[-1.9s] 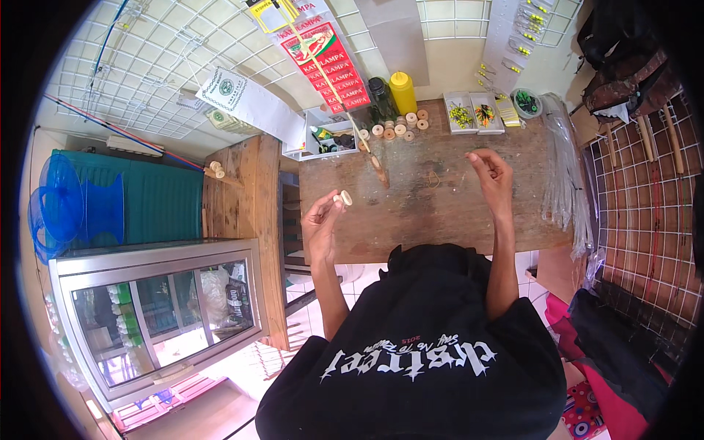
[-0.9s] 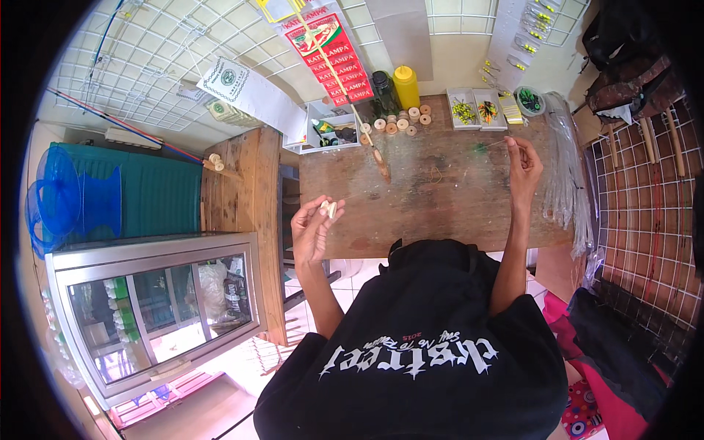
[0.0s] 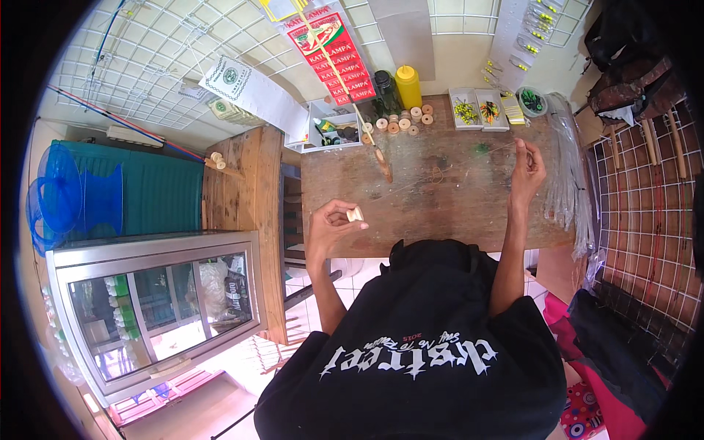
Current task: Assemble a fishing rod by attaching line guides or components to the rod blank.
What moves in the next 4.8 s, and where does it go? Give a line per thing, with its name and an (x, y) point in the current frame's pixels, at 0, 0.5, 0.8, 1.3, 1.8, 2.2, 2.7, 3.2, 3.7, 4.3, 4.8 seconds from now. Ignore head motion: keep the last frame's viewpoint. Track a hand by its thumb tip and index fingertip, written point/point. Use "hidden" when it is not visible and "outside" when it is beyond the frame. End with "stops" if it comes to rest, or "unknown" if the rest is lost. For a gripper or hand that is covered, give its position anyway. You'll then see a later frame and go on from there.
small wooden spool of fishing line: (355, 214) (337, 204) (319, 212) (294, 208) (284, 214) (305, 223) (351, 224) stops
pale yellow fishing rod with wooden handle: (336, 75) (336, 75) (336, 75) (336, 75) (336, 75) (336, 75) (336, 75) (336, 75) (336, 75) (336, 75) (338, 22)
left hand: (364, 226)/(358, 203) (341, 210)/(335, 194) (305, 207)/(312, 198) (286, 207)/(292, 201) (275, 215)/(279, 210) (302, 220)/(300, 215) (353, 227)/(353, 217) (345, 229)/(344, 219) (341, 202)/(337, 192) (372, 104)/(355, 91) (361, 117)/(361, 109)
right hand: (521, 142)/(517, 142) (530, 147)/(526, 148) (529, 148)/(526, 149) (534, 144)/(531, 145) (545, 143)/(542, 145) (542, 173)/(537, 175) (512, 199)/(517, 198) (501, 186)/(508, 185) (471, 158)/(473, 153) (407, 151)/(409, 150) (388, 147)/(390, 145)

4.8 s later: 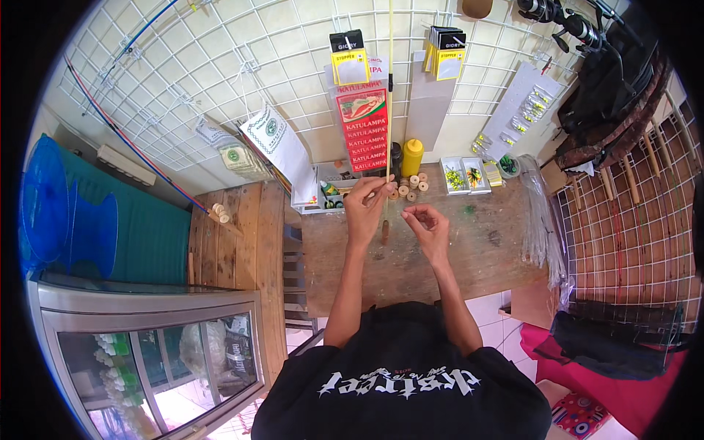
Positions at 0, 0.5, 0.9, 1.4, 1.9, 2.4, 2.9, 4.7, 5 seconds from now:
pale yellow fishing rod with wooden handle: (391, 99) (367, 113) (387, 124) (389, 122) (386, 121) (394, 121) (398, 121) (397, 116) (392, 114)
left hand: (390, 186)/(389, 179) (379, 209)/(380, 200) (386, 214)/(385, 207) (387, 213)/(384, 204) (386, 213)/(386, 206) (388, 213)/(387, 205) (389, 213)/(388, 206) (388, 209)/(387, 201) (387, 208)/(386, 200)
right hand: (406, 213)/(407, 211) (389, 218)/(391, 216) stops

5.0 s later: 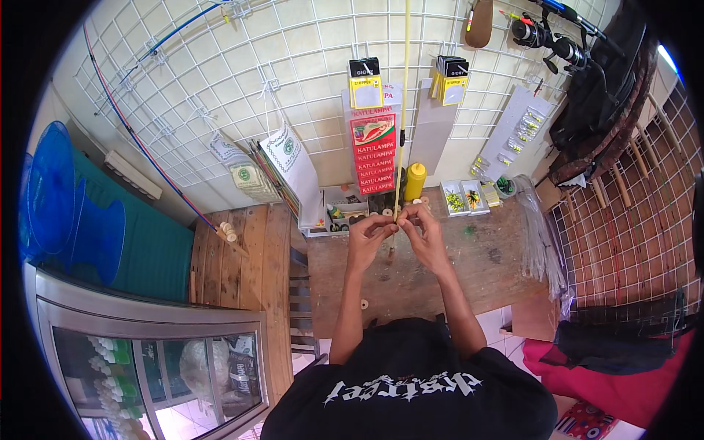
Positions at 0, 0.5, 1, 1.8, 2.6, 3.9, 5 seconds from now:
pale yellow fishing rod with wooden handle: (401, 137) (408, 135) (408, 135) (408, 136) (407, 134) (406, 117) (479, 201)
right hand: (402, 219)/(403, 217) (407, 184)/(408, 180) (405, 159)/(407, 153) (410, 149)/(411, 147) (413, 142)/(412, 128) (413, 74)/(411, 72) (565, 161)/(565, 163)

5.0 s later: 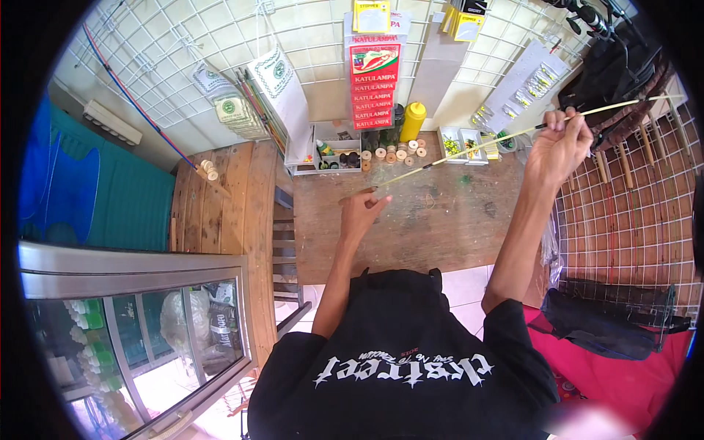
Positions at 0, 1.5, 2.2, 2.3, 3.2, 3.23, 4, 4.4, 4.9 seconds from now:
pale yellow fishing rod with wooden handle: (484, 145) (489, 155) (524, 140) (526, 139) (542, 150) (543, 150) (559, 160) stops
left hand: (389, 211)/(377, 207) (383, 185)/(374, 175) (488, 158)/(488, 152) (487, 158)/(487, 152) (483, 169)/(484, 165) (483, 170)/(483, 166) (581, 143)/(578, 130) (595, 159)/(587, 152) (592, 156)/(582, 148)
right hand: (581, 118)/(580, 120) (543, 141)/(541, 144) (537, 144)/(531, 144) (541, 143)/(535, 143) (573, 148)/(567, 147) (573, 149)/(567, 148) (581, 155)/(577, 154) (582, 158)/(578, 157) (577, 155)/(573, 154)

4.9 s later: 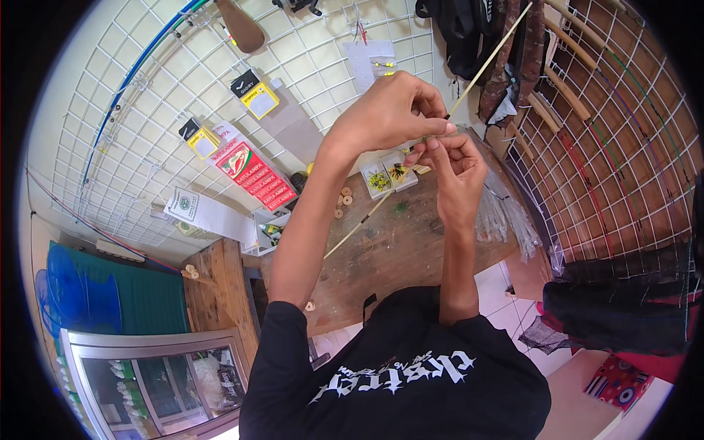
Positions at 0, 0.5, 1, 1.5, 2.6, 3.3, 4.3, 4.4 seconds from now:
left hand: (447, 130)/(434, 128) (446, 132)/(431, 129) (426, 128)/(424, 116) (428, 141)/(429, 133) (438, 129)/(436, 130) (439, 131)/(438, 130) (429, 160)/(428, 141) (420, 171)/(420, 160)
right hand: (432, 142)/(430, 142) (433, 143)/(432, 148) (430, 145)/(430, 148) (426, 152)/(428, 151) (431, 148)/(445, 145) (434, 147)/(445, 145) (442, 138)/(442, 129) (444, 136)/(445, 127)

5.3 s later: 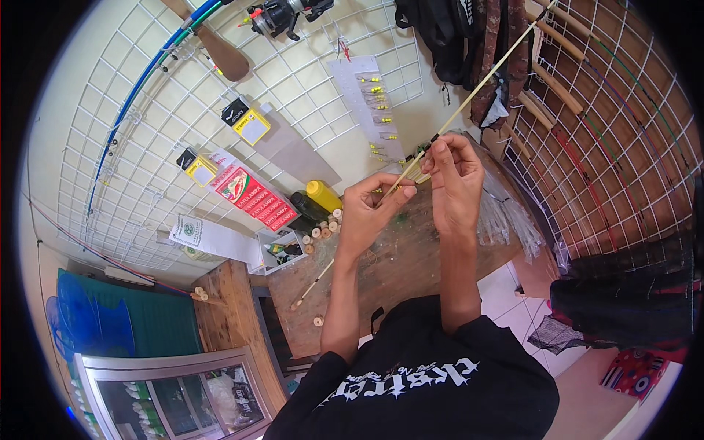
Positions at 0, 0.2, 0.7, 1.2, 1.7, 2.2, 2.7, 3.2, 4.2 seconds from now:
pale yellow fishing rod with wooden handle: (403, 176) (400, 173) (419, 145) (403, 200) (401, 206) (389, 206) (363, 213) (363, 198) (368, 207)
left hand: (409, 189)/(409, 184) (403, 186)/(404, 183) (397, 185)/(398, 186) (395, 214)/(395, 209) (401, 210)/(400, 203) (392, 208)/(389, 203) (368, 213)/(365, 209) (328, 239)/(327, 236) (332, 261)/(312, 240)
right hand: (437, 145)/(436, 140) (437, 138)/(435, 138) (468, 92)/(465, 91) (515, 94)/(513, 91) (522, 101)/(520, 98) (515, 110)/(512, 109) (491, 123)/(489, 122) (430, 139)/(430, 139) (437, 142)/(435, 144)

